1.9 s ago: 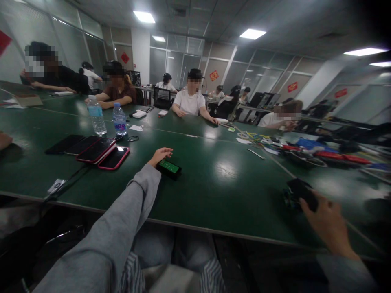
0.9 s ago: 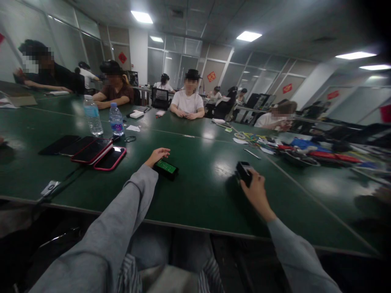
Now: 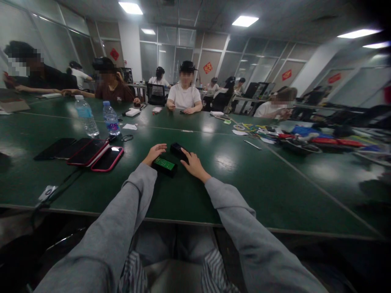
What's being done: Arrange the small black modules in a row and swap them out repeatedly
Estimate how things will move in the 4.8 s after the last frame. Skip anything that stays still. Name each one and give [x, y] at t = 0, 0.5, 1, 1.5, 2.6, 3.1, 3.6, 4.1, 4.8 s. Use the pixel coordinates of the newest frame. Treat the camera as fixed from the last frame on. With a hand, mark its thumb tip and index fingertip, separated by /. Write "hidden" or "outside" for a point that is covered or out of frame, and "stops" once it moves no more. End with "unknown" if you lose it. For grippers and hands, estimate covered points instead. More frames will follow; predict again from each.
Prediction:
small black module with green circuit board: [165, 165] [164, 165] [175, 157] [176, 157] [174, 157] [172, 154] [170, 150] [171, 149] [170, 156]
left hand: [165, 151]/[167, 145] [161, 149]/[163, 144] [167, 147]/[168, 146] [172, 148]/[171, 150] [141, 149]/[137, 144] [157, 144]/[157, 142] [168, 137]/[169, 136] [172, 137]/[173, 140] [174, 146]/[168, 151]
right hand: [182, 160]/[182, 148] [166, 175]/[163, 162] [176, 165]/[175, 155] [177, 165]/[176, 156] [177, 165]/[176, 156] [174, 162]/[171, 154] [174, 156]/[170, 148] [183, 144]/[182, 139] [184, 145]/[187, 140]

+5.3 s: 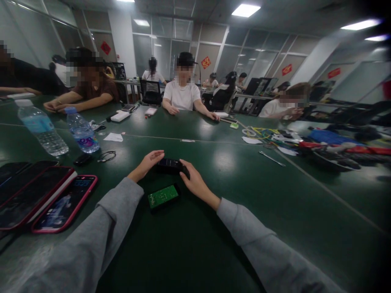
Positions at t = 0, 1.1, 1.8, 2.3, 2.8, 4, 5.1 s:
small black module with green circuit board: [164, 197] [169, 204] stops
left hand: [163, 155]/[164, 152] [168, 161]/[168, 160] [170, 167]/[170, 159] [171, 170]/[172, 161] [167, 178]/[174, 161] [168, 178]/[172, 162] [169, 165]/[171, 158]
right hand: [182, 172]/[180, 159] [189, 170]/[187, 163] [181, 174]/[183, 162] [181, 170]/[183, 159] [181, 169]/[183, 161] [178, 176]/[180, 164] [177, 174]/[182, 158]

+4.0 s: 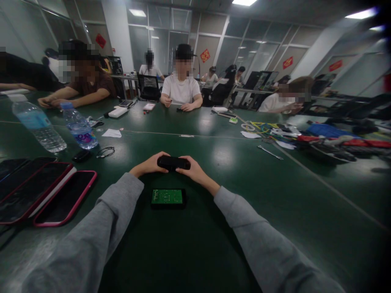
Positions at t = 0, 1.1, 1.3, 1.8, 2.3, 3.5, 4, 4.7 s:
left hand: [168, 173]/[171, 157] [169, 160]/[170, 153] [169, 161]/[170, 153] [170, 163]/[172, 155] [169, 162]/[172, 155] [169, 166]/[170, 153] [170, 164]/[171, 156] [168, 170]/[171, 154]
right hand: [177, 170]/[179, 159] [176, 169]/[181, 153] [177, 168]/[181, 157] [181, 168]/[182, 157] [183, 162]/[182, 156] [183, 162]/[182, 157] [182, 162]/[182, 156] [181, 165]/[183, 155]

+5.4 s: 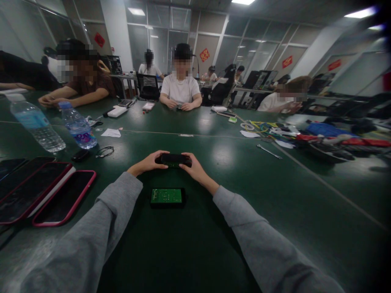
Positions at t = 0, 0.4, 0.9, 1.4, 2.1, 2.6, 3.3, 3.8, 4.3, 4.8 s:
smartphone in a dark red case: [34, 190] [34, 190] [34, 190] [34, 190] [34, 190] [41, 184] [88, 172] [119, 164] [117, 162] [115, 162]
left hand: [167, 168]/[170, 153] [167, 168]/[170, 152] [168, 163]/[170, 152] [167, 167]/[168, 157] [105, 152]/[95, 142] [59, 179]/[22, 185] unknown
right hand: [180, 165]/[182, 155] [180, 165]/[182, 155] [182, 168]/[179, 158] [177, 170]/[179, 161] [179, 167]/[180, 159] [155, 183]/[151, 171] [103, 175]/[105, 170] [128, 155]/[119, 160] [126, 156]/[117, 159] [120, 163]/[119, 162]

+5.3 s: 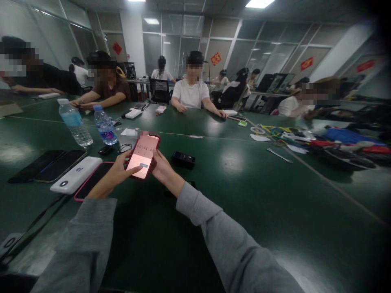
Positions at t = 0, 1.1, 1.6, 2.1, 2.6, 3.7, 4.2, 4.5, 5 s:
smartphone in a dark red case: [143, 156] [140, 151] [143, 152] [143, 152] [142, 151] [90, 168] [101, 172] [98, 174] [94, 176]
left hand: [141, 165]/[134, 151] [147, 170]/[125, 146] [149, 170]/[129, 146] [149, 171]/[130, 146] [148, 169]/[128, 145] [99, 172]/[77, 162] [107, 178]/[90, 165] unknown
right hand: [152, 148]/[151, 148] [148, 145]/[144, 146] [152, 143]/[151, 141] [152, 143]/[152, 140] [147, 157]/[149, 142] [176, 153]/[176, 143] [181, 157]/[181, 147] [183, 159]/[183, 149] [188, 163]/[186, 152]

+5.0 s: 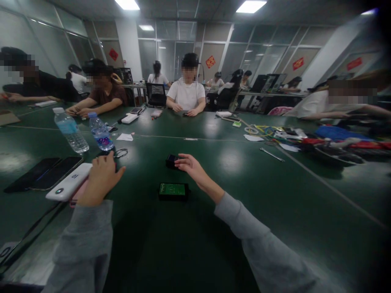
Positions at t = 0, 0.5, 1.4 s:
left hand: [123, 168]/[113, 156] [130, 216]/[130, 229] [141, 213]/[140, 224]
right hand: [179, 166]/[177, 156] [110, 198]/[100, 188] [112, 181]/[103, 171]

